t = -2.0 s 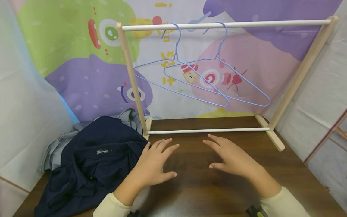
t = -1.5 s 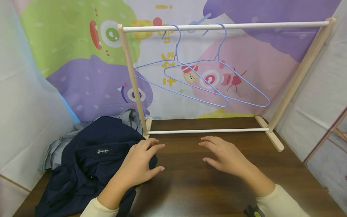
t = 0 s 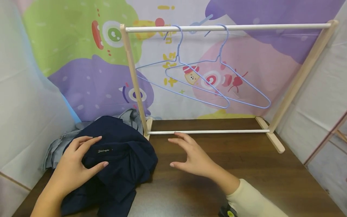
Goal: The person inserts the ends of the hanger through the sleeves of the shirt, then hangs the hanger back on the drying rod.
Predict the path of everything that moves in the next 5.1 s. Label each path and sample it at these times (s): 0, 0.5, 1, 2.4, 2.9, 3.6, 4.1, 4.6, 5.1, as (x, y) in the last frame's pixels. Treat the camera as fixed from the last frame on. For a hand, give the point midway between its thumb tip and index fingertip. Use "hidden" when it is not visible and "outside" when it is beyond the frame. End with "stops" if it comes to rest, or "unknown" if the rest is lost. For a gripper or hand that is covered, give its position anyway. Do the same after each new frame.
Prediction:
navy blue shirt: (107, 171) (107, 171) (107, 171) (103, 163) (106, 164) (104, 166) (111, 165) (119, 164) (131, 163)
left hand: (106, 149) (86, 152) (74, 156) (81, 157) (88, 161) (88, 160) (90, 158) (96, 154) (110, 152)
right hand: (168, 150) (160, 150) (151, 147) (131, 145) (132, 150) (134, 149) (138, 147) (144, 144) (155, 143)

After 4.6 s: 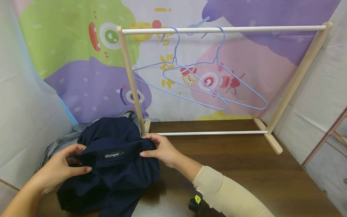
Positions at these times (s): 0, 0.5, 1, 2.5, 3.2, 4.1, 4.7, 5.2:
navy blue shirt: (111, 167) (122, 167) (133, 166) (179, 161) (197, 155) (180, 154) stops
left hand: (93, 156) (107, 154) (120, 153) (164, 151) (176, 145) (158, 139) (157, 142) (157, 144)
right hand: (141, 146) (152, 144) (162, 142) (206, 139) (223, 135) (207, 137) (208, 141) (217, 146)

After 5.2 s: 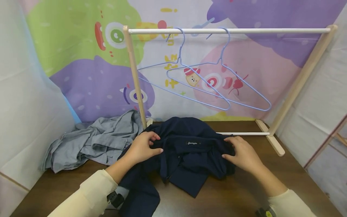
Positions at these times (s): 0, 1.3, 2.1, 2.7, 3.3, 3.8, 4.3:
left hand: (160, 143) (153, 140) (145, 138) (147, 140) (148, 133) (150, 129) (151, 129)
right hand: (219, 146) (246, 129) (223, 138) (221, 142) (223, 140) (225, 137) (245, 110)

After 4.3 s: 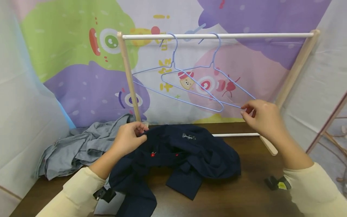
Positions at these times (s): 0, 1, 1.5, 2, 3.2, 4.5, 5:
light blue wire hanger: (212, 85) (212, 85) (214, 82) (227, 76) (237, 119) (213, 147) (188, 147)
left hand: (146, 132) (146, 133) (147, 134) (147, 134) (148, 136) (149, 133) (157, 131)
right hand: (237, 111) (233, 88) (236, 85) (250, 82) (262, 124) (246, 143) (217, 150)

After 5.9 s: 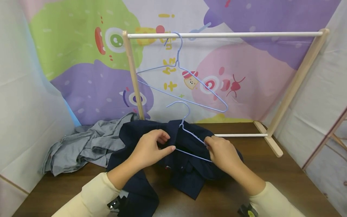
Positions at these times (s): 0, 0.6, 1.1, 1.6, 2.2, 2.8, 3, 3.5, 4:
navy blue shirt: (177, 157) (179, 157) (178, 157) (178, 157) (178, 156) (180, 152) (181, 151) stops
light blue wire hanger: (183, 142) (178, 145) (181, 145) (179, 145) (175, 140) (173, 133) (175, 134) (179, 136) (180, 133)
left hand: (170, 142) (173, 129) (168, 133) (166, 132) (161, 128) (160, 122) stops
right hand: (204, 144) (203, 145) (207, 144) (207, 143) (227, 144) (232, 141) (238, 133) (236, 136) (211, 142)

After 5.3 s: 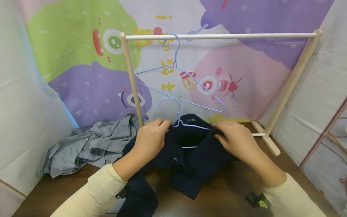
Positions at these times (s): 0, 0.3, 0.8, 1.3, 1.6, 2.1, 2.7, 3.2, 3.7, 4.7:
navy blue shirt: (182, 154) (181, 154) (182, 155) (182, 155) (183, 156) (184, 156) (185, 157) (192, 155) (204, 153) (224, 158)
light blue wire hanger: (183, 137) (186, 136) (188, 137) (189, 137) (189, 139) (192, 140) (195, 142) (209, 139) (228, 137) (250, 143)
left hand: (168, 125) (171, 127) (162, 131) (163, 129) (164, 129) (166, 129) (168, 132) (167, 128) (157, 122) (140, 104)
right hand: (211, 128) (210, 129) (214, 130) (220, 134) (222, 136) (218, 137) (224, 139) (237, 137) (257, 140) (281, 148)

